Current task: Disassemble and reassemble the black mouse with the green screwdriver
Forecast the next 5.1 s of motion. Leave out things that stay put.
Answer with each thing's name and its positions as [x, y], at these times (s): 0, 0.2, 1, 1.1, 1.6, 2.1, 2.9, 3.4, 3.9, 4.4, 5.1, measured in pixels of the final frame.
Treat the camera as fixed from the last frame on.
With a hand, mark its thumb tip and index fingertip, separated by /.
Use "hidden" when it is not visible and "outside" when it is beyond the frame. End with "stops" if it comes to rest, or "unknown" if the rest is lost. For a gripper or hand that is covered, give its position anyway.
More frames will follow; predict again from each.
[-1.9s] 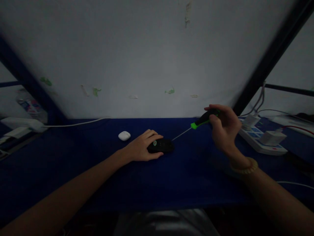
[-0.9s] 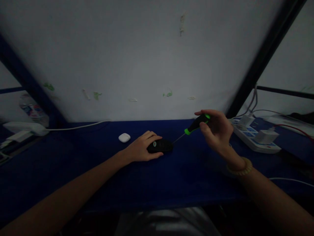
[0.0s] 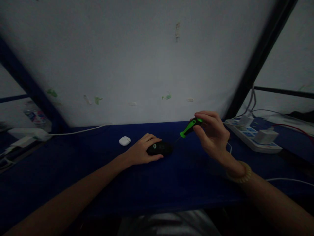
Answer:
black mouse body with circuit board: [159, 149] [160, 148] [160, 148] [160, 148] [160, 148] [159, 148] [159, 149] [159, 148] [159, 149] [159, 149] [156, 141]
left hand: [162, 158]/[163, 141] [161, 158]/[163, 141] [162, 158]/[163, 141] [162, 158]/[163, 141] [161, 158]/[163, 141] [161, 158]/[163, 141] [161, 157]/[163, 141] [161, 157]/[162, 141] [161, 157]/[163, 141] [161, 157]/[163, 141] [155, 147]/[165, 142]
right hand: [194, 127]/[195, 117] [196, 125]/[197, 113] [196, 125]/[197, 113] [195, 126]/[196, 115] [198, 124]/[198, 113] [193, 125]/[197, 113] [192, 125]/[199, 114] [191, 127]/[197, 114] [189, 129]/[195, 114] [179, 138]/[192, 109] [185, 134]/[196, 120]

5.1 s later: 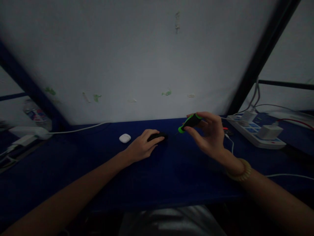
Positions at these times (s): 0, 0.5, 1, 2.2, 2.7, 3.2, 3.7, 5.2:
green and black screwdriver: [186, 125] [183, 127] [184, 125] [180, 131] [170, 131] stops
black mouse body with circuit board: [156, 138] [157, 140] [158, 141] [154, 141] [160, 144] stops
black mouse top cover: hidden hidden hidden [153, 137] [158, 140] [169, 132] [183, 125] [175, 125]
left hand: [155, 143]/[165, 139] [158, 147]/[161, 134] [159, 149]/[159, 135] [155, 147]/[154, 135] [161, 150]/[159, 131] [160, 150]/[158, 130] [153, 141]/[152, 140] [153, 137]/[152, 140]
right hand: [185, 130]/[196, 116] [182, 132]/[192, 119] [181, 130]/[188, 119] [180, 134]/[180, 130] [164, 148]/[160, 138] [173, 134]/[170, 127] [184, 126]/[184, 122] [170, 148]/[165, 142]

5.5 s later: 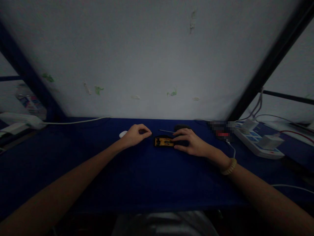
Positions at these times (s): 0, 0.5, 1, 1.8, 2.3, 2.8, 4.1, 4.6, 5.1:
small black scroll wheel: [150, 136] [148, 136] [146, 134] [145, 135] [147, 133] [158, 135] hidden hidden hidden
left hand: [151, 133]/[151, 135] [149, 138]/[148, 137] [147, 137]/[148, 131] [145, 138]/[144, 135] [147, 136]/[149, 132] [156, 137]/[158, 135] [158, 138]/[161, 139] stops
right hand: [175, 148]/[171, 142] [176, 142]/[173, 136] [182, 134]/[178, 131] [183, 132]/[181, 132] [182, 132]/[181, 130] [167, 146]/[161, 136] [165, 150]/[158, 141] stops

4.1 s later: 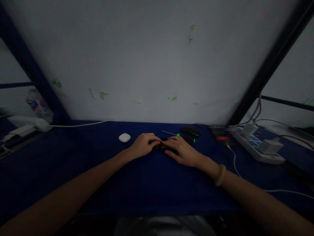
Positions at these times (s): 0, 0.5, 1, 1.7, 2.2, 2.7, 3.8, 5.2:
black mouse top cover: [190, 131] [190, 131] [190, 131] [189, 131] [192, 131] [188, 126] [165, 141] [164, 137]
left hand: [159, 142]/[162, 142] [159, 142]/[162, 142] [159, 143]/[162, 144] [162, 151]/[163, 137] [160, 152]/[161, 134] [159, 149]/[160, 132] [159, 150]/[161, 132] [161, 145]/[162, 133]
right hand: [165, 153]/[159, 144] [166, 152]/[159, 143] [167, 152]/[158, 144] [183, 133]/[179, 129] [190, 134]/[189, 129] [186, 131]/[186, 124] [168, 151]/[164, 140] [174, 142]/[169, 136]

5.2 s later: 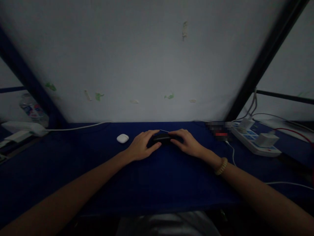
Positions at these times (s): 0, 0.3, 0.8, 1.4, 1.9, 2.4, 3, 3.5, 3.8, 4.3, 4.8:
green and black screwdriver: [165, 131] [165, 131] [181, 135] [197, 123] [190, 127] [194, 122] stops
black mouse body with circuit board: [162, 138] [160, 143] [160, 145] [157, 143] [157, 143] [159, 145] [160, 148] stops
left hand: [160, 144]/[160, 132] [163, 155]/[164, 136] [162, 155]/[162, 140] [158, 152]/[159, 138] [158, 151]/[159, 138] [160, 154]/[162, 140] [161, 156]/[164, 141] stops
right hand: [172, 140]/[167, 135] [170, 142]/[165, 134] [180, 138]/[177, 128] [196, 117]/[199, 110] [191, 121]/[193, 115] [198, 116]/[200, 113] [195, 116]/[197, 114] [195, 117]/[197, 114] [197, 116]/[200, 111] [195, 118]/[198, 111] [195, 118]/[199, 111]

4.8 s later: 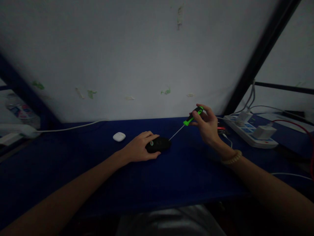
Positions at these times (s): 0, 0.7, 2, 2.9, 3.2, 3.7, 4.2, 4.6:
left hand: [159, 154]/[161, 137] [160, 154]/[161, 131] [159, 153]/[160, 131] [158, 152]/[159, 131] [158, 152]/[159, 132] [158, 153]/[159, 132] [158, 152]/[159, 129] [158, 152]/[158, 129]
right hand: [192, 113]/[196, 105] [201, 120]/[197, 109] [199, 121]/[201, 111] [198, 120]/[195, 109] [196, 122]/[196, 109] [194, 123]/[196, 110] [195, 121]/[194, 106] [195, 122]/[193, 107]

